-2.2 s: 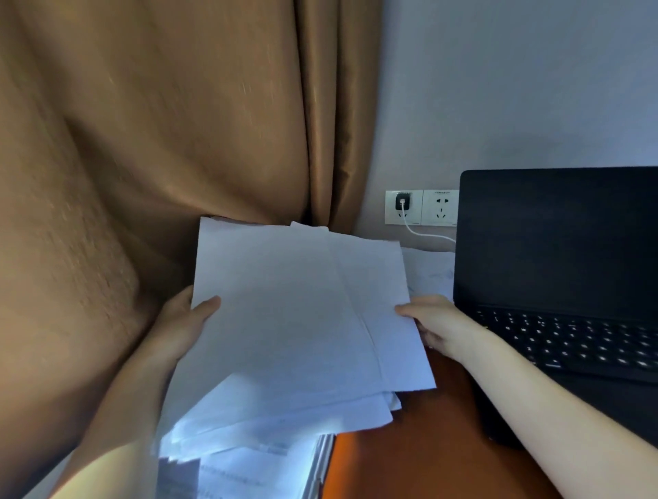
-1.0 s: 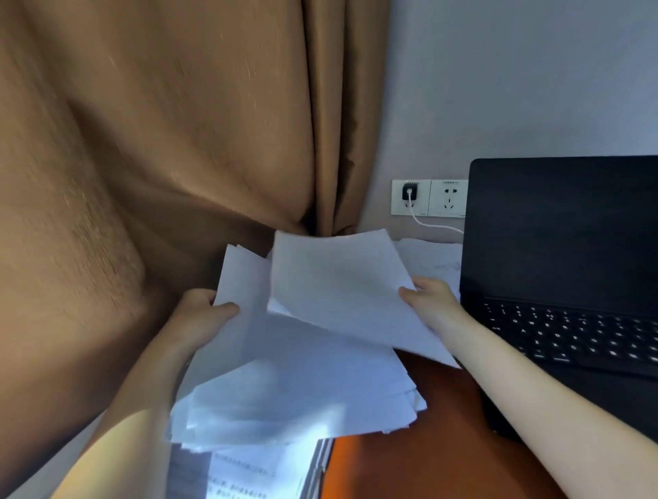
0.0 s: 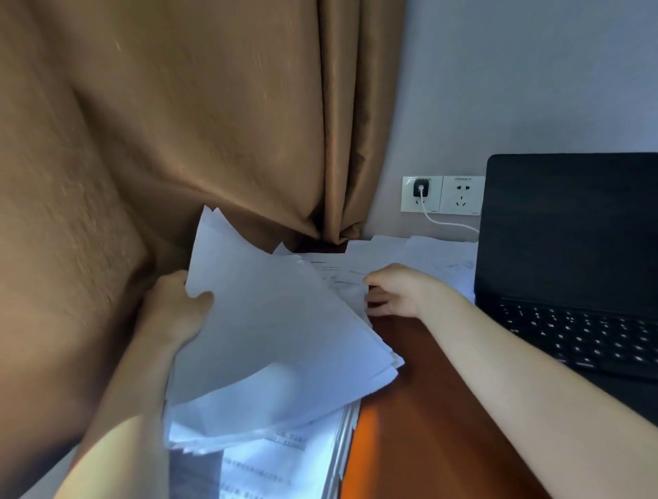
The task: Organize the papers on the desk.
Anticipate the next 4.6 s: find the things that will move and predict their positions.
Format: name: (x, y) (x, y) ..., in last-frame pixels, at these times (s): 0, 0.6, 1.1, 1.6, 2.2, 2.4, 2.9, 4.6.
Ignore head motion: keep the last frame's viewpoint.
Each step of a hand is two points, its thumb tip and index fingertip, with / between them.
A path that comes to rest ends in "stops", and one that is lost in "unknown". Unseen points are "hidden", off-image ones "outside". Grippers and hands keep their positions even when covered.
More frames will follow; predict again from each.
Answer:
stack of white papers: (272, 340) (284, 341) (313, 359) (321, 355) (325, 341) (322, 335) (313, 329) (288, 343)
blank white sheet: (278, 324) (284, 326) (313, 349) hidden hidden hidden hidden hidden
sheet with short text and dark stamp: (334, 275) (335, 250) (360, 217) (321, 339) (324, 331) (322, 325) (313, 320) hidden
blank white sheet: hidden hidden hidden (428, 258) (428, 258) (428, 258) (411, 256) (359, 302)
left hand: (206, 288)/(208, 282) (210, 290)/(216, 285) (262, 306)/(270, 304) (253, 274)/(268, 290) (268, 289)/(269, 277) (262, 286)/(261, 274) (251, 280)/(251, 273) (240, 291)/(248, 282)
right hand: (362, 288)/(355, 281) (333, 254)/(329, 258) (400, 174)/(388, 161) (378, 317)/(379, 303) (426, 285)/(437, 282) (416, 277)/(425, 275) (425, 269)/(419, 267) (402, 288)/(423, 262)

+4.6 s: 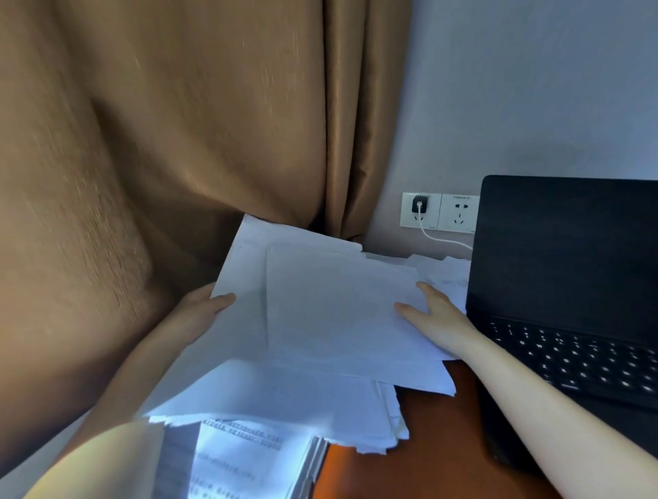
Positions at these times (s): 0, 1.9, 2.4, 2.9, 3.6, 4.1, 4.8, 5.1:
stack of white papers: (278, 350) (300, 352) (290, 342) (302, 346) (303, 336) (307, 339) (313, 401) (310, 426)
blank white sheet: (350, 314) (294, 357) hidden hidden hidden hidden hidden hidden
printed form with table: hidden (310, 274) (290, 336) (302, 339) (303, 329) (308, 332) (314, 396) (309, 444)
blank white sheet: hidden hidden (422, 279) (422, 279) (418, 274) (378, 254) (353, 311) (345, 350)
left hand: (234, 296)/(243, 288) (244, 303)/(243, 312) (244, 310)/(247, 315) (248, 309)/(253, 302) (255, 294)/(260, 288) (258, 296)/(266, 293) (278, 328)/(288, 323) (277, 326)/(282, 332)
right hand: (394, 302)/(417, 278) (352, 302)/(323, 296) (318, 333)/(320, 325) (373, 305)/(382, 292) (410, 293)/(415, 283) (409, 304)/(398, 294) (420, 338)/(408, 345) (428, 319)/(400, 323)

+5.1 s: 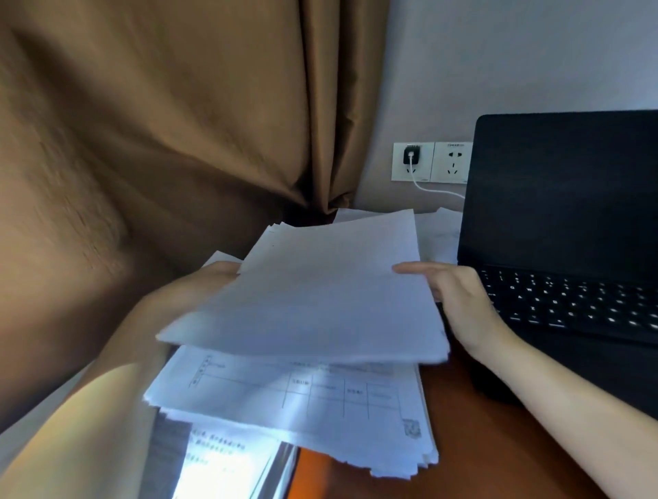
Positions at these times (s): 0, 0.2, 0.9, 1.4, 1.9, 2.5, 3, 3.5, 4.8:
stack of white papers: (303, 376) (303, 354) (293, 315) (286, 291) (280, 314) (287, 315) (285, 309) (284, 305) (290, 311)
blank white sheet: (329, 298) (339, 329) (294, 308) (281, 277) (269, 305) hidden hidden hidden hidden
sheet with red stamp: hidden hidden (427, 252) (423, 257) (316, 239) (297, 300) (290, 300) stops
blank white sheet: hidden hidden hidden hidden (404, 242) (404, 242) (404, 242) (390, 257) (326, 183)
left hand: (265, 283)/(270, 289) (246, 283)/(257, 293) (245, 258)/(251, 255) (225, 241)/(228, 236) (230, 259)/(237, 268) (233, 264)/(238, 274) (232, 261)/(234, 265) (227, 257)/(231, 262) (235, 264)/(238, 275)
right hand: (417, 267)/(388, 272) (411, 283)/(398, 281) (414, 278)/(428, 267) (426, 231)/(431, 254) (313, 272)/(312, 281) (359, 270)/(368, 269) (368, 266)/(377, 252) (421, 274)/(416, 263) (373, 197)/(367, 192)

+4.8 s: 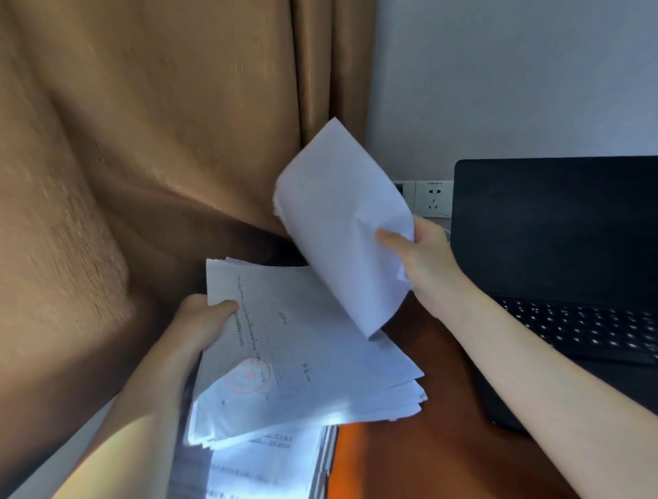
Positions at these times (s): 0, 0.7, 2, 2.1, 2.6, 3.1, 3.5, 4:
stack of white papers: (293, 350) (295, 355) (284, 348) (289, 350) (314, 377) (322, 363) (327, 353) (316, 340)
blank white sheet: (344, 226) (295, 329) (281, 326) (284, 327) (301, 374) hidden hidden hidden
blank white sheet: (367, 262) (367, 262) (339, 252) (337, 247) (363, 254) (337, 351) (331, 344) (321, 325)
left hand: (236, 304)/(240, 315) (234, 294)/(223, 310) (221, 293)/(229, 300) (224, 296)/(230, 303) (252, 300)/(247, 315) (255, 279)/(254, 307) (268, 300)/(273, 302) (257, 294)/(261, 298)
right hand: (375, 235)/(370, 230) (366, 333)/(360, 322) (402, 271)/(390, 270) (391, 265)/(380, 263) (396, 232)/(389, 235) (371, 316)/(366, 280) (397, 297)/(404, 293) (417, 280)/(414, 267)

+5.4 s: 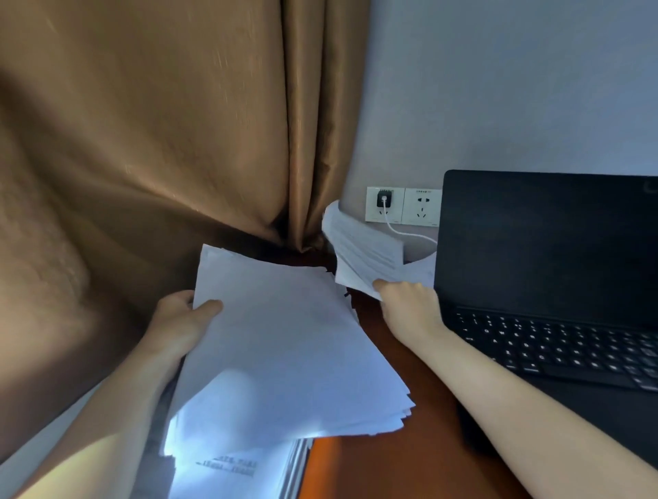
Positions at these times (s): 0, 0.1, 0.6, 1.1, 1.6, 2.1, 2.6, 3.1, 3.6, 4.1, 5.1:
stack of white papers: (280, 355) (277, 356) (276, 378) (284, 371) (288, 367) (289, 368) (293, 363) (296, 364) (297, 365) (297, 363) (273, 360)
printed form pages with table: (365, 252) (334, 257) (291, 321) (299, 321) (303, 316) (301, 339) (296, 350) (294, 355) (295, 353) (292, 352) (243, 400)
sheet with dense printed text: hidden hidden (423, 306) (423, 306) (423, 306) (423, 306) (423, 306) (423, 306) (417, 280) (389, 266) (270, 327)
left hand: (222, 301)/(226, 307) (219, 303)/(225, 309) (219, 304)/(222, 318) (234, 310)/(227, 324) (227, 315)/(226, 319) (223, 301)/(218, 327) (234, 311)/(238, 318) (236, 311)/(237, 320) (238, 309)/(240, 321) (236, 307)/(240, 318) (217, 287)/(223, 311)
right hand: (396, 296)/(383, 293) (385, 331)/(369, 319) (318, 305)/(324, 329) (352, 316)/(359, 298) (358, 310)/(358, 285) (358, 320)/(345, 312) (389, 311)/(390, 300) (410, 307)/(416, 296) (418, 282)/(410, 281) (354, 308)/(361, 268) (273, 359)/(315, 371)

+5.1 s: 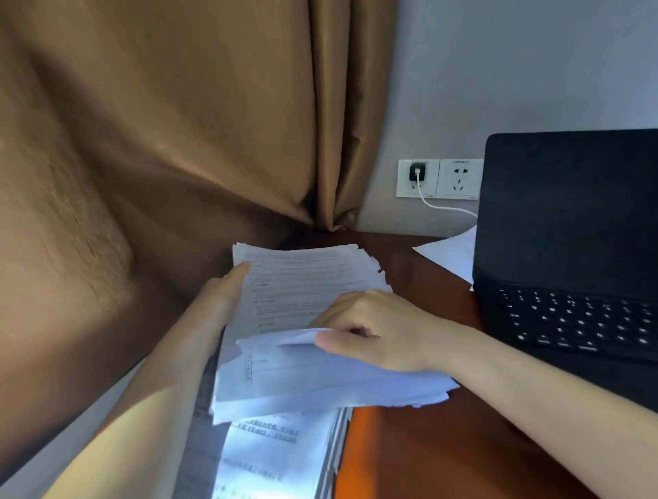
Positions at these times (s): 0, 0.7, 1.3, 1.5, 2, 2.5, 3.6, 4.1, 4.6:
stack of white papers: (308, 334) (325, 335) (326, 331) (327, 331) (328, 327) (327, 327) (332, 324) (345, 295) (354, 294)
sheet with dense printed text: (308, 298) (324, 322) (326, 315) (328, 318) (327, 314) (326, 317) hidden hidden hidden
sheet with oval stamp and sparse text: (452, 253) (452, 253) (456, 242) (450, 242) (406, 253) (397, 252) (330, 310) (342, 277) (347, 277)
left hand: (253, 263)/(259, 287) (267, 284)/(269, 284) (267, 280)/(270, 277) (268, 282)/(271, 279) (269, 280)/(273, 279) (269, 282)/(271, 281) (269, 285)/(273, 277) (297, 250)/(299, 245) (301, 261)/(306, 253)
right hand: (311, 331)/(352, 345) (376, 298)/(368, 297) (419, 261)/(439, 257) (419, 259)/(429, 260) (394, 285)/(382, 277) (427, 271)/(419, 271) (412, 291)/(396, 289) (415, 268)/(419, 259) (451, 253)/(451, 260)

